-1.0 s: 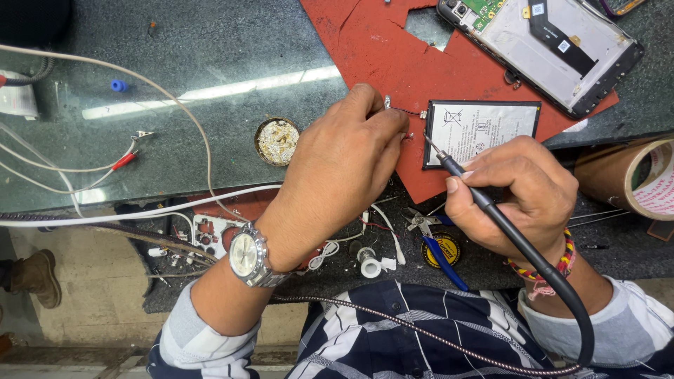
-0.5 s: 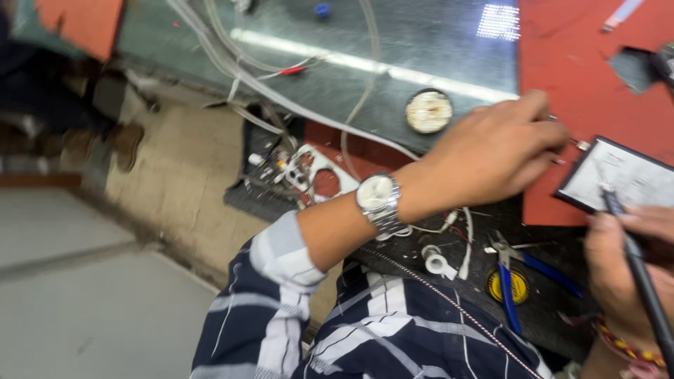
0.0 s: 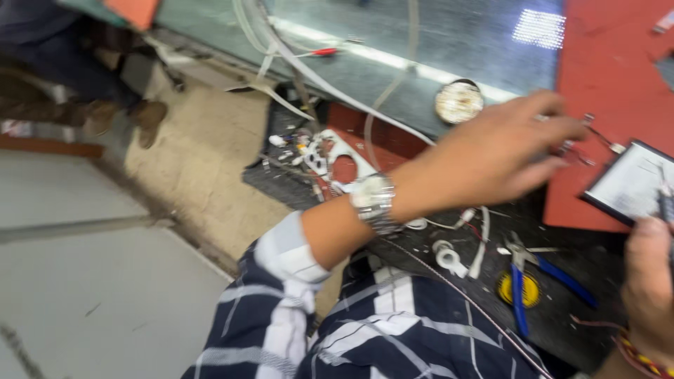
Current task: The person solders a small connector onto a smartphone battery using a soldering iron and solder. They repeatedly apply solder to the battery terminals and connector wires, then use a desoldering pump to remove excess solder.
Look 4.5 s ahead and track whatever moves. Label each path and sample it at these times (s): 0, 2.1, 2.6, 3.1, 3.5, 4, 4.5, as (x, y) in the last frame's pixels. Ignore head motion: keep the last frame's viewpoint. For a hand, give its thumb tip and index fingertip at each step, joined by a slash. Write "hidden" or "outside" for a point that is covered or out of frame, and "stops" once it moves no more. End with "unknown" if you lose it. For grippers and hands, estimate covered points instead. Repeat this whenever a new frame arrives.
black soldering iron: (667, 211) (628, 277) (632, 282) (642, 290) (640, 283) (584, 283) (582, 287)
round tin of solder flux: (459, 102) (459, 102) (459, 102) (459, 102) (477, 135) (537, 185) (537, 188)
right hand: (645, 242)/(646, 235) (605, 230)/(635, 243) (610, 228)/(643, 240) (619, 247)/(656, 261) (614, 247)/(654, 261) (544, 251)/(582, 251) (544, 250)/(580, 258)

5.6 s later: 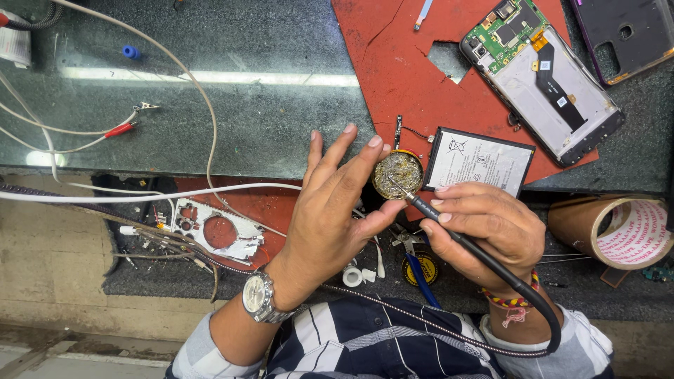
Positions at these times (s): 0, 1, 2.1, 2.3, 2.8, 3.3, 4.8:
black soldering iron: (461, 240) (462, 238) (470, 238) (494, 231) (498, 230) (490, 232) (478, 237)
round tin of solder flux: (398, 175) (398, 177) (394, 174) (354, 153) (343, 145) (332, 137) (332, 137)
left hand: (402, 208)/(379, 142) (401, 209)/(379, 141) (399, 207)/(372, 139) (366, 183)/(343, 131) (388, 175)/(391, 156) (401, 172)/(402, 161) (413, 177)/(414, 162)
right hand: (425, 224)/(448, 221) (426, 222)/(450, 219) (441, 223)/(463, 218) (470, 211)/(495, 211) (471, 204)/(496, 206) (461, 206)/(486, 209) (450, 210)/(476, 216)

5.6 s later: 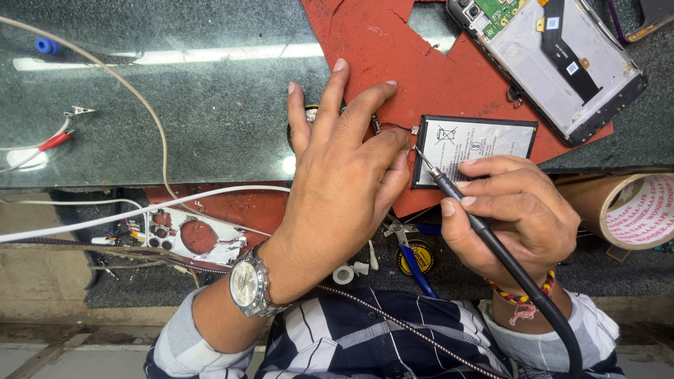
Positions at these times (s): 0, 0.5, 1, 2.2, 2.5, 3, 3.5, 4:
right hand: (445, 195)/(474, 201) (444, 194)/(471, 201) (447, 195)/(477, 201) (460, 192)/(488, 196) (459, 191)/(487, 196) (444, 193)/(470, 198) stops

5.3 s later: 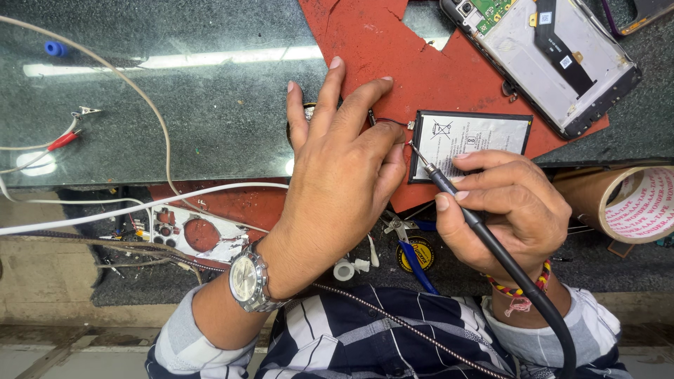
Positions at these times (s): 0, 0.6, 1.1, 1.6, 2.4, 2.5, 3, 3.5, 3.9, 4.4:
right hand: (441, 189)/(467, 196) (441, 190)/(466, 194) (456, 183)/(484, 190) (455, 182)/(482, 189) (449, 181)/(472, 185) stops

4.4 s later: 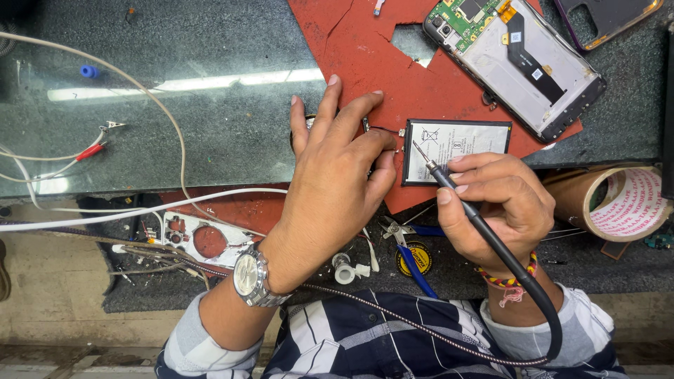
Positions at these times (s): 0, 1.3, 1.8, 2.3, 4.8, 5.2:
black soldering iron: (473, 214) (458, 218) (458, 218) (456, 220) (461, 217) (461, 217)
right hand: (444, 185)/(465, 191) (428, 190)/(452, 196) (430, 189)/(452, 196) (428, 190)/(450, 198) (436, 188)/(458, 194) (435, 187)/(456, 194)

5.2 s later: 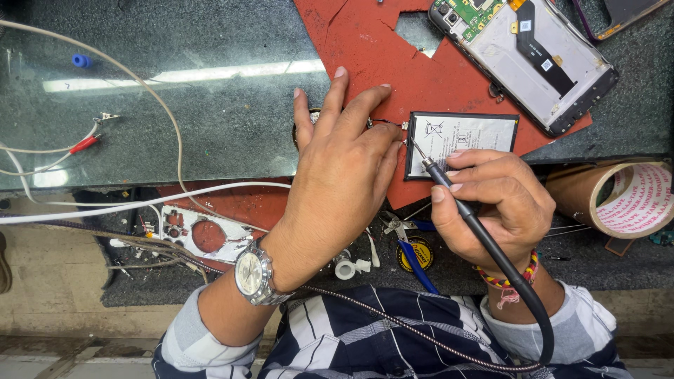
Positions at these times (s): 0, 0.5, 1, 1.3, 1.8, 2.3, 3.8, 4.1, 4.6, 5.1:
black soldering iron: (464, 213) (464, 213) (464, 213) (467, 212) (512, 188) (494, 183) (504, 168) (511, 151) (519, 141) (516, 143)
left hand: (398, 149)/(393, 139) (397, 150)/(394, 138) (397, 150)/(394, 137) (398, 147)/(397, 130) (386, 148)/(388, 128) (391, 147)/(393, 130) (388, 166)/(393, 144) (332, 230)/(335, 214) outside outside
right hand: (438, 182)/(460, 189) (438, 182)/(460, 189) (437, 183)/(460, 189) (439, 180)/(461, 187) (470, 181)/(482, 152) (446, 158)/(465, 153) (460, 142)/(475, 135) (467, 127)/(483, 121) (478, 115)/(494, 113) (475, 119)/(493, 113)

